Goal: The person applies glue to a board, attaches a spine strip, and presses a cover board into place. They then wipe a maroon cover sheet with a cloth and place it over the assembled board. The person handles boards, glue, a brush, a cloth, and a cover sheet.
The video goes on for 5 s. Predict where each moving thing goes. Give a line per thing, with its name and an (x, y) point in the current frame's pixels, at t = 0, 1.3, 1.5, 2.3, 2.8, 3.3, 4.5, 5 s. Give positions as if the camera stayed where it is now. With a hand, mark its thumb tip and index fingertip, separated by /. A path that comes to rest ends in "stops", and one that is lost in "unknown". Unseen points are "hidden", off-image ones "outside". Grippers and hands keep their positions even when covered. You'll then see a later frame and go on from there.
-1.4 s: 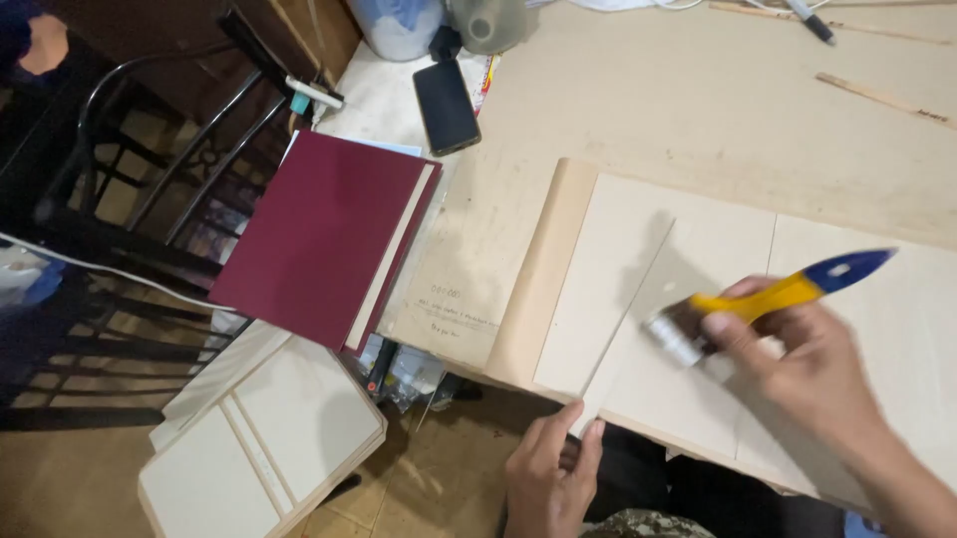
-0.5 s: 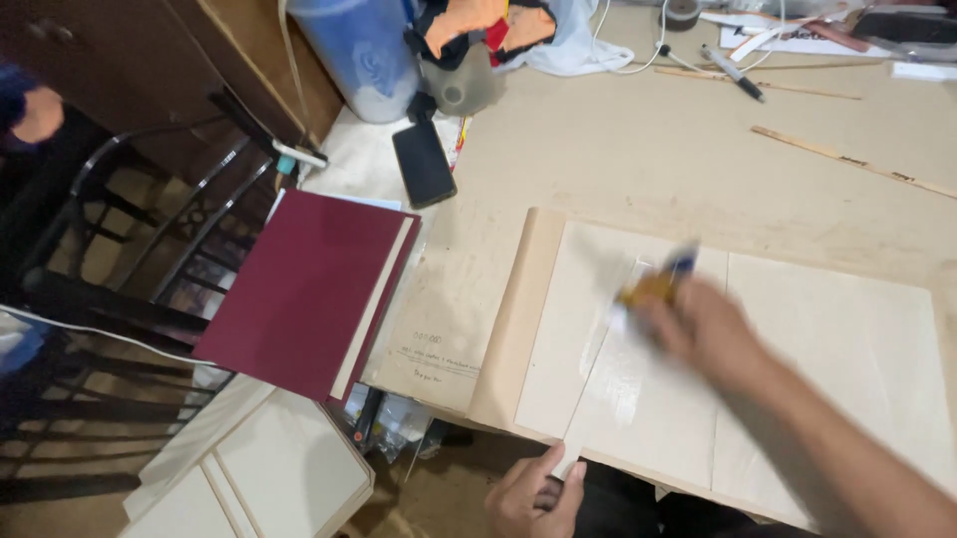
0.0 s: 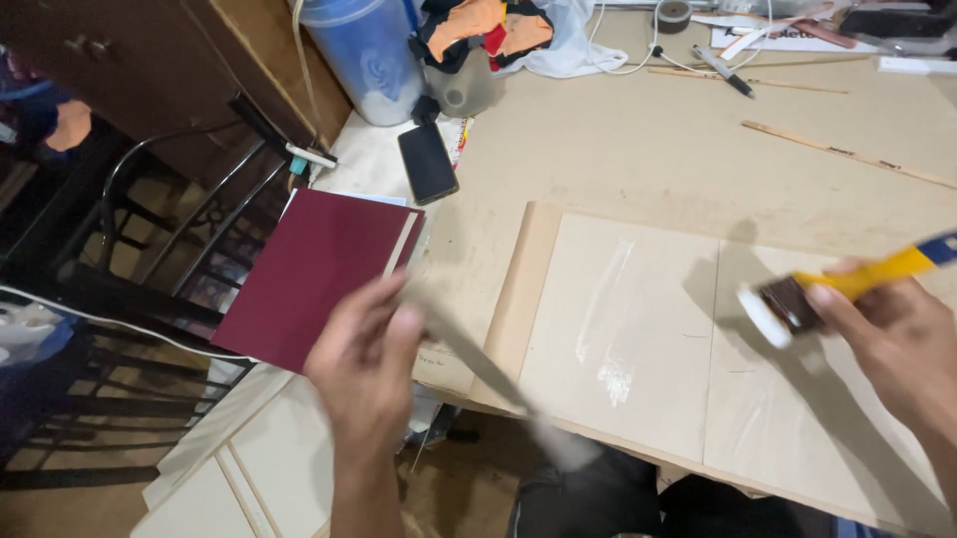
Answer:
yellow and blue glue brush: (860, 278) (665, 357) (701, 233) outside outside hidden (590, 191) (591, 192)
narrow cardboard spine strip: (493, 377) (657, 338) (654, 350) (647, 335) (465, 293) hidden (443, 312) (443, 312)
left hand: (416, 308)/(404, 274) (648, 426)/(628, 411) (651, 422)/(625, 411) (626, 388)/(614, 344) (443, 314)/(443, 298) (535, 405)/(531, 368) (587, 434)/(587, 453) (540, 418)/(535, 450)
right hand: (820, 291)/(828, 271) (661, 351)/(655, 357) (684, 251)/(680, 246) outside outside unknown

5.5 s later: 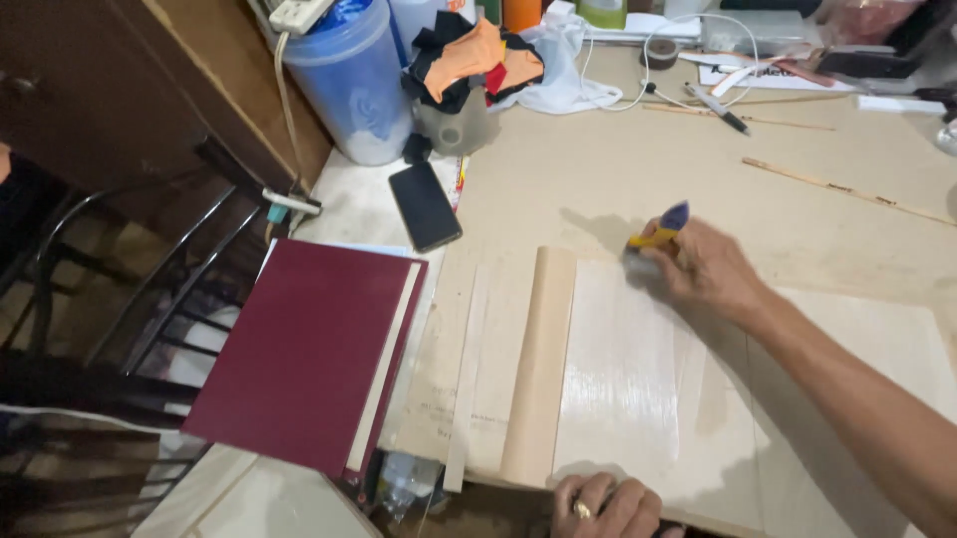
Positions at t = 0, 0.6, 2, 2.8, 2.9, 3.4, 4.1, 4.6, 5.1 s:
yellow and blue glue brush: (656, 235) (694, 370) (704, 268) (760, 343) (712, 466) (684, 301) (770, 537) (772, 508) outside
left hand: (647, 512)/(645, 516) (693, 522)/(655, 486) (705, 533)/(655, 496) (698, 527)/(660, 495) (703, 526)/(661, 495) (699, 523)/(660, 492) (676, 475)/(662, 425) (614, 324)/(634, 335) (603, 326)/(628, 336)
right hand: (656, 261)/(648, 248) (692, 380)/(687, 386) (726, 300)/(713, 293) (740, 357)/(726, 355) (721, 444)/(704, 447) (691, 307)/(668, 315) outside/(735, 512) (755, 535)/(726, 510) outside

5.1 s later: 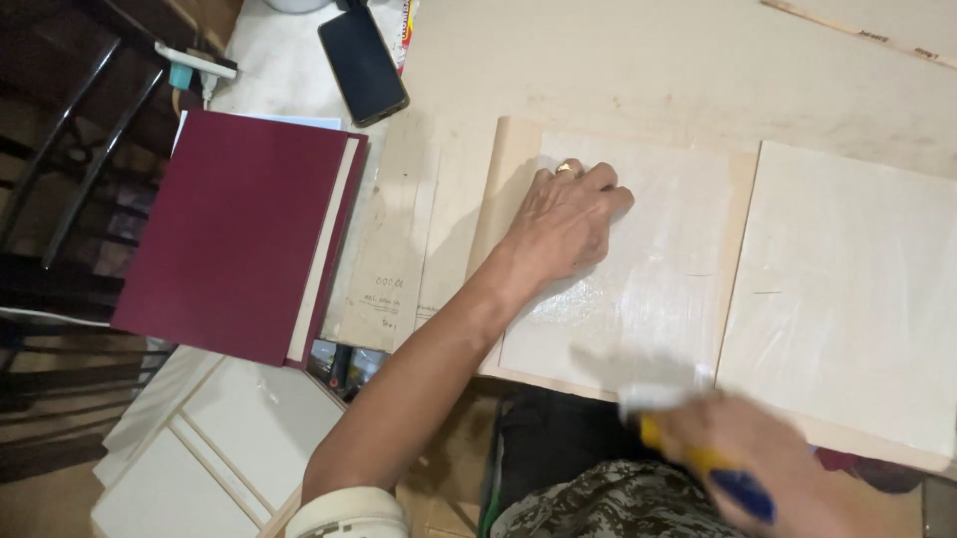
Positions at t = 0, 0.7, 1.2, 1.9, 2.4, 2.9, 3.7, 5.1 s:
yellow and blue glue brush: (691, 453) (746, 446) (596, 410) (722, 267) (613, 289) (526, 383) (517, 303) (555, 434)
left hand: (571, 210)/(598, 223) (573, 207)/(603, 221) (583, 198)/(616, 218) (585, 197)/(609, 223) (592, 196)/(595, 206) (579, 184)/(601, 186) (599, 188)/(619, 205) (588, 188)/(608, 207)
right hand: (695, 443)/(651, 431) (725, 438)/(700, 425) (635, 427)/(586, 400) (704, 302)/(702, 280) (621, 297)/(602, 314) (562, 379)/(531, 374) (524, 320)/(522, 312) (591, 436)/(572, 421)

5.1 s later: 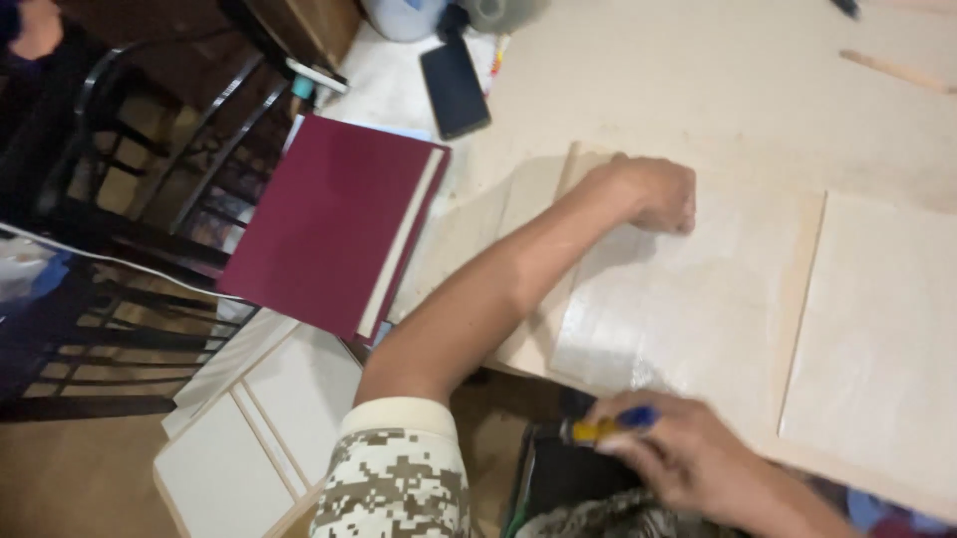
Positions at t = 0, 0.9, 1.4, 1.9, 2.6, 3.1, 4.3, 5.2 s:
yellow and blue glue brush: (603, 427) outside (794, 266) (623, 308) outside outside stops
cream cover board: (885, 341) (885, 341) (885, 341) (885, 341) (885, 341) (885, 341) hidden (859, 353)
left hand: (656, 205)/(673, 225) (692, 261)/(693, 245) (673, 444)/(652, 386) (660, 400)/(666, 380) (690, 430)/(658, 376) (713, 367)/(739, 320) (741, 393)/(770, 311) (748, 396)/(784, 306)
right hand: (636, 438)/(619, 421) (914, 403)/(899, 391) (779, 284)/(762, 281) (631, 321)/(615, 304) outside outside outside outside

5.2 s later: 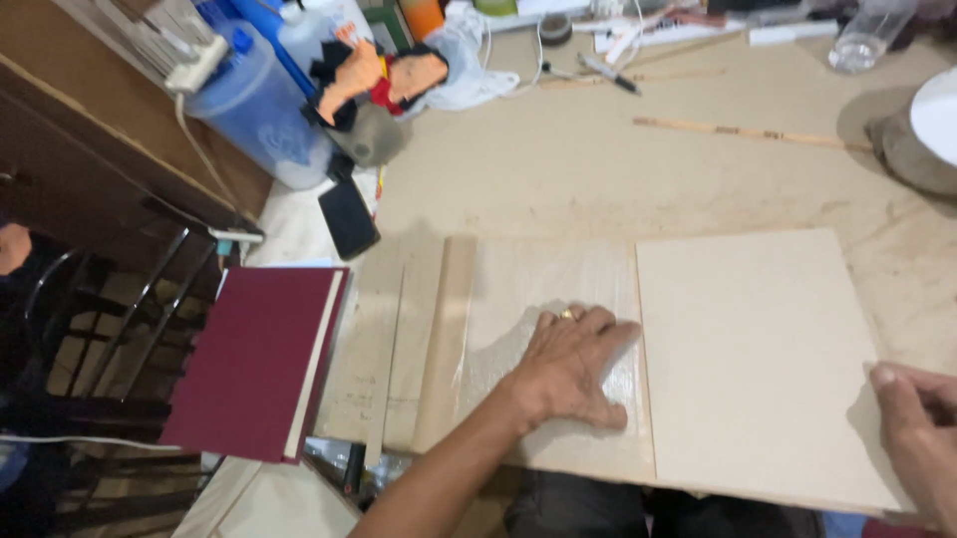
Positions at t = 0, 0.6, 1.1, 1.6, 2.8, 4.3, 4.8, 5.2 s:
cream cover board: (755, 356) (746, 352) (750, 344) (757, 350) (728, 355) (742, 333) stops
left hand: (617, 424)/(636, 335) (608, 416)/(630, 342) (613, 417)/(636, 336) (611, 415)/(637, 341) (618, 413)/(635, 336) (472, 367)/(463, 341) (462, 355)/(467, 340) (465, 360)/(465, 332)
right hand: (887, 372)/(877, 372) (864, 369)/(863, 368) (872, 362)/(869, 368) (881, 370)/(874, 368) (827, 392)/(850, 370) unknown

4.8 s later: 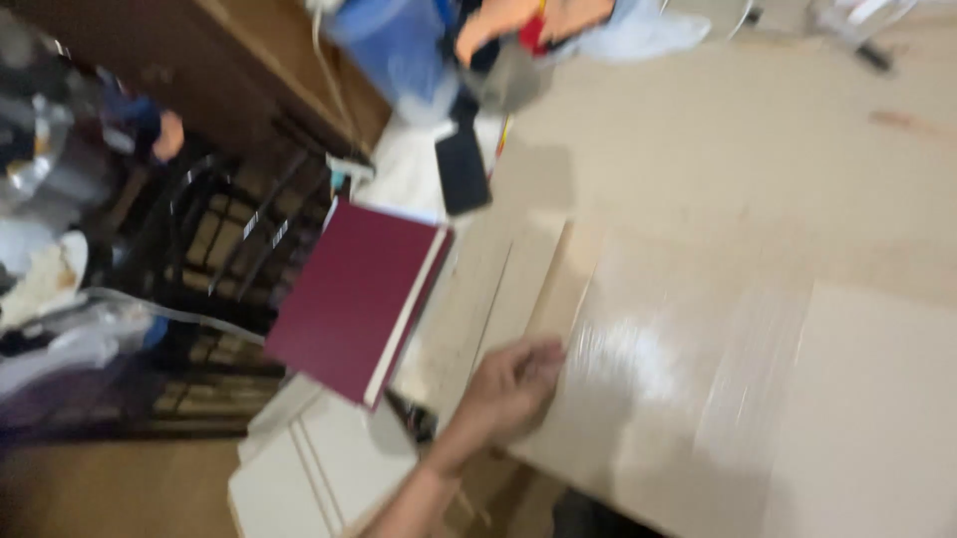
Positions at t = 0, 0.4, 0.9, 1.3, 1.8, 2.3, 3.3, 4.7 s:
cream cover board: (670, 381) (670, 381) (669, 386) (632, 391) (600, 391) stops
thin wooden stick with black lettering: (920, 127) (920, 127) (920, 127) (920, 127) (920, 127) outside (804, 453) (808, 462)
left hand: (556, 369)/(564, 349) (558, 375)/(562, 338) (583, 380)/(574, 333) (540, 395)/(541, 331) (710, 497)/(723, 461) outside/(807, 500) (766, 457)/(786, 397) (809, 518)/(815, 398)

